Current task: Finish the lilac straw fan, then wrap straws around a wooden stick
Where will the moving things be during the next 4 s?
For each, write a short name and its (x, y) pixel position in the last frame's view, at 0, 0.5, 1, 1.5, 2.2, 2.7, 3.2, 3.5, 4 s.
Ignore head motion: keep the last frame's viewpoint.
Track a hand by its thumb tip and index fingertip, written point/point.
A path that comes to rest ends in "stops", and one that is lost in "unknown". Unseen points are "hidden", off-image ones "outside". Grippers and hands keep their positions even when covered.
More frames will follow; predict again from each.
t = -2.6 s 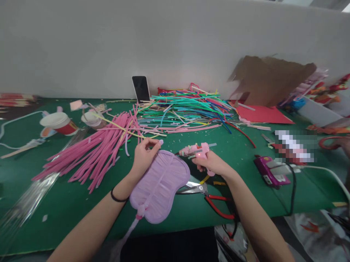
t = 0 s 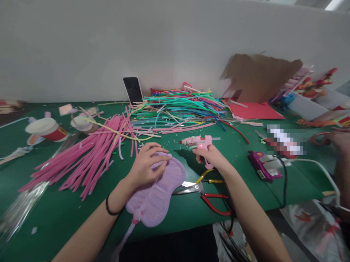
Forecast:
pink hot glue gun: (201, 143) (202, 144) (201, 143) (193, 146) (199, 152) stops
left hand: (165, 163)/(173, 160) (167, 164)/(173, 161) (167, 161)/(170, 161) (166, 173)/(160, 155) (156, 150)/(155, 147) (158, 149)/(157, 148) stops
right hand: (192, 151)/(197, 158) (193, 151)/(197, 158) (192, 151)/(197, 157) (197, 151)/(199, 145) (154, 152)/(160, 158) (158, 149)/(161, 156) (160, 149)/(163, 155) (161, 147)/(165, 156) (159, 150)/(165, 156)

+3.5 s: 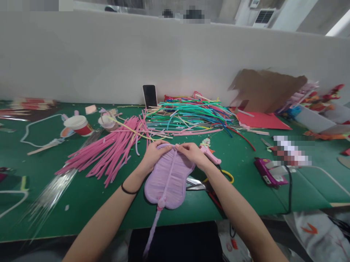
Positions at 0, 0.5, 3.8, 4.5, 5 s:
lilac straw fan: (168, 178) (169, 179) (166, 140) (161, 133) (165, 135)
left hand: (173, 147)/(171, 147) (174, 148)/(171, 147) (165, 142)/(168, 140) (154, 134)/(161, 130) (157, 137)/(161, 131)
right hand: (175, 146)/(178, 155) (174, 148)/(177, 155) (192, 135)/(191, 137) (184, 139)/(178, 141) (180, 144)/(178, 143)

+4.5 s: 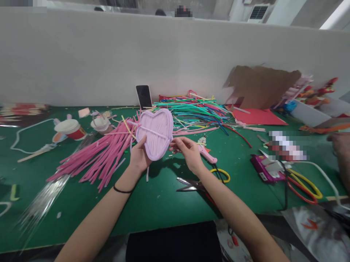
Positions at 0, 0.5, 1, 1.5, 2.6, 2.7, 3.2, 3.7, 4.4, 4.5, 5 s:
right hand: (177, 140)/(172, 142) (173, 144)/(172, 144) (178, 139)/(175, 146) (181, 137)/(179, 145) (189, 134)/(187, 145) (188, 135)/(186, 144) (181, 137)/(182, 148) (178, 139)/(176, 140) (181, 138)/(175, 141) (179, 140)/(177, 143) (177, 139)/(177, 144)

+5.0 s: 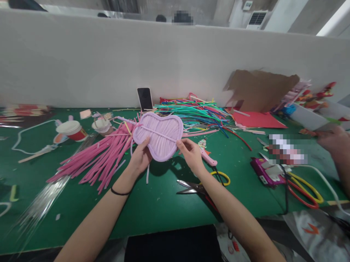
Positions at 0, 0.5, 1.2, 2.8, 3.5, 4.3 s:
lilac straw fan: (159, 135) (157, 136) (154, 136) (157, 127) (175, 121) (164, 114)
left hand: (151, 139)/(153, 133) (154, 140)/(155, 134) (160, 145)/(158, 137) (149, 140)/(133, 126) (174, 159)/(172, 157) (173, 156)/(170, 156)
right hand: (178, 141)/(177, 146) (174, 144)/(176, 151) (172, 145)/(173, 152) (165, 159)/(164, 151) (172, 150)/(172, 142) (200, 122)/(200, 123)

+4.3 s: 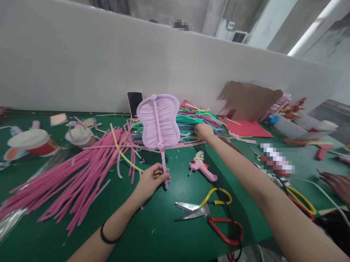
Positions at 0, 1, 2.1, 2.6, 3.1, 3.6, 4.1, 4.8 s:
lilac straw fan: (159, 123) (155, 141) stops
light blue tassel: hidden (164, 180) (174, 166) (168, 166) (166, 177) (165, 177) (159, 182) (159, 176)
left hand: (171, 175)/(167, 173) (169, 172)/(168, 176) (170, 172)/(168, 161) (170, 172)/(169, 169) (170, 173)/(170, 177) (169, 173)/(169, 176) (164, 166)/(161, 171) (159, 164)/(160, 169)
right hand: (197, 132)/(196, 133) (170, 160)/(172, 162) (178, 155)/(178, 155) (174, 158)/(174, 159) (206, 138)/(204, 138) (206, 135)/(208, 137) (204, 123)/(203, 127) (181, 148)/(187, 136)

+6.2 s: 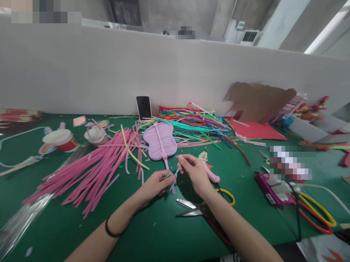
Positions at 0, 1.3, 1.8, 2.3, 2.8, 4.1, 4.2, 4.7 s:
light blue tassel: (173, 181) (169, 183) (169, 180) (172, 185) (171, 176) (163, 168) (165, 170) (175, 167)
left hand: (177, 176)/(174, 183) (168, 167)/(174, 171) (171, 171)/(174, 180) (175, 176)/(176, 192) (173, 174)/(166, 188) (162, 165)/(153, 182) (163, 165)/(157, 184) (170, 171)/(165, 185)
right hand: (179, 157)/(177, 159) (172, 171)/(173, 171) (175, 166)/(175, 161) (172, 172)/(172, 173) (175, 172)/(179, 175) (169, 173)/(164, 171) (172, 166)/(165, 173) (182, 157)/(183, 166)

